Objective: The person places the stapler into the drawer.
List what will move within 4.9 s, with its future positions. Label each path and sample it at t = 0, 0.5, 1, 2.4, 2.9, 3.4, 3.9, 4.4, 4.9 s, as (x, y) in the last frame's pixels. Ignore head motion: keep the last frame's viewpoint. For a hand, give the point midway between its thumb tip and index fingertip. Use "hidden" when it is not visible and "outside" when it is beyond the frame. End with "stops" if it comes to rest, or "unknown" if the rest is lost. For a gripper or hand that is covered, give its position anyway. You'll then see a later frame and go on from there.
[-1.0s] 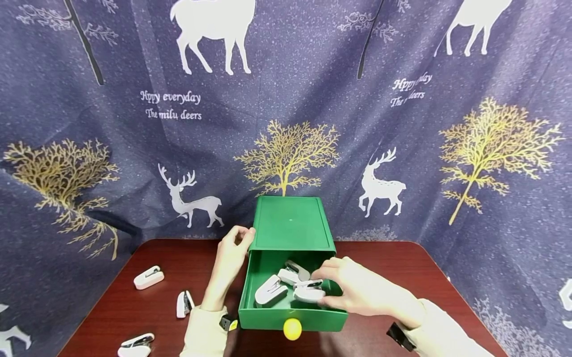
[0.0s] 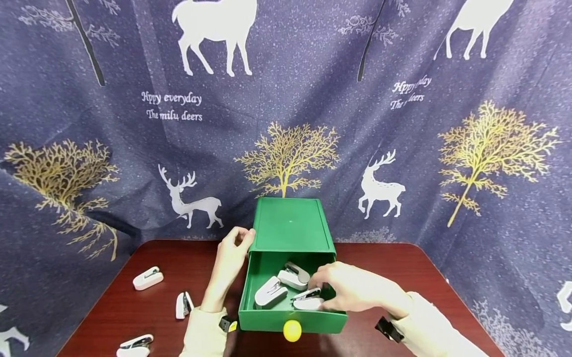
green drawer with yellow knob: (293, 308) (293, 308) (293, 308) (293, 308) (293, 308) (292, 303) (293, 287) (292, 272) (292, 264)
right hand: (313, 301) (312, 300) (309, 300) (288, 345) (286, 338) (285, 331) (288, 306) (289, 283) (288, 274)

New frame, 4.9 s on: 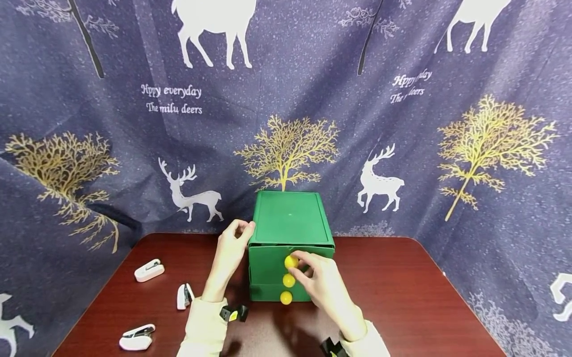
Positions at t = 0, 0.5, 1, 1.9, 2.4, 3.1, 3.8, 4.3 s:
left hand: (251, 227) (251, 227) (252, 227) (251, 227) (251, 227) (250, 227) (243, 252) (259, 270)
right hand: (287, 266) (288, 262) (288, 264) (333, 232) (327, 219) stops

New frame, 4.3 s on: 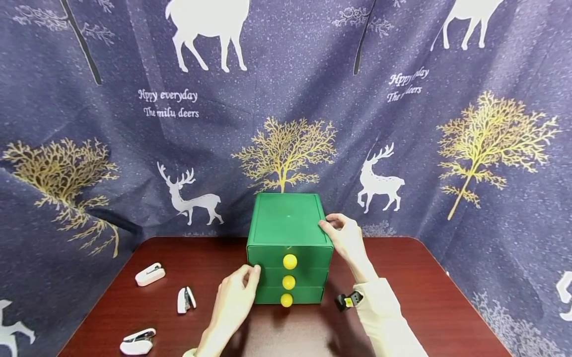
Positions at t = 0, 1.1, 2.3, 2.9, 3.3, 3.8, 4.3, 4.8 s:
green drawer with yellow knob: (289, 277) (289, 278) (290, 287) (291, 301) (291, 308) stops
left hand: (258, 273) (291, 287) (292, 304) (294, 325) (295, 335) (295, 342) (292, 339) (247, 337)

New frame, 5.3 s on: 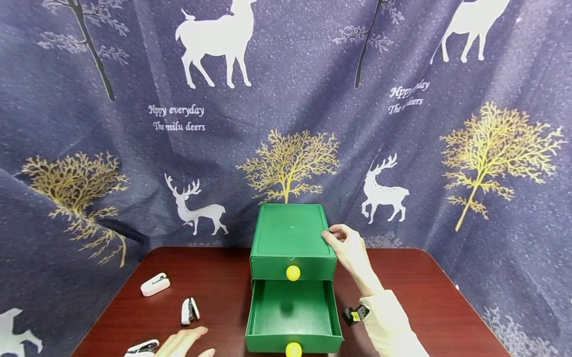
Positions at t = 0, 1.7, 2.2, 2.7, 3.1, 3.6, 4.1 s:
small white stapler: (142, 350) hidden hidden (148, 342) (166, 327) (200, 305) (236, 293)

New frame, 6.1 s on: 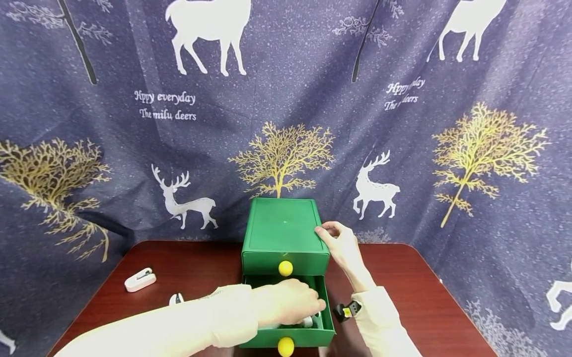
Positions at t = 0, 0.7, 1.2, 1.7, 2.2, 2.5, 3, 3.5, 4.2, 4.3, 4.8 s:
left hand: (309, 317) (311, 316) (312, 316) (314, 314) (303, 305) (279, 299) (236, 294) (199, 294) (177, 297) (176, 298) (179, 307)

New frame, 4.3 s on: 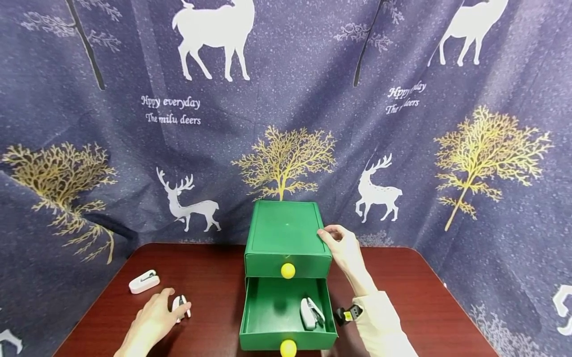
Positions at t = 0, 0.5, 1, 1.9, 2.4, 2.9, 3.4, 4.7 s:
small white stapler: (181, 307) (180, 307) (181, 307) (180, 304) (187, 291) (198, 281) (215, 276) (275, 294)
left hand: (180, 299) (182, 309) (181, 312) (178, 314) (184, 301) (198, 287) (216, 282) (271, 305)

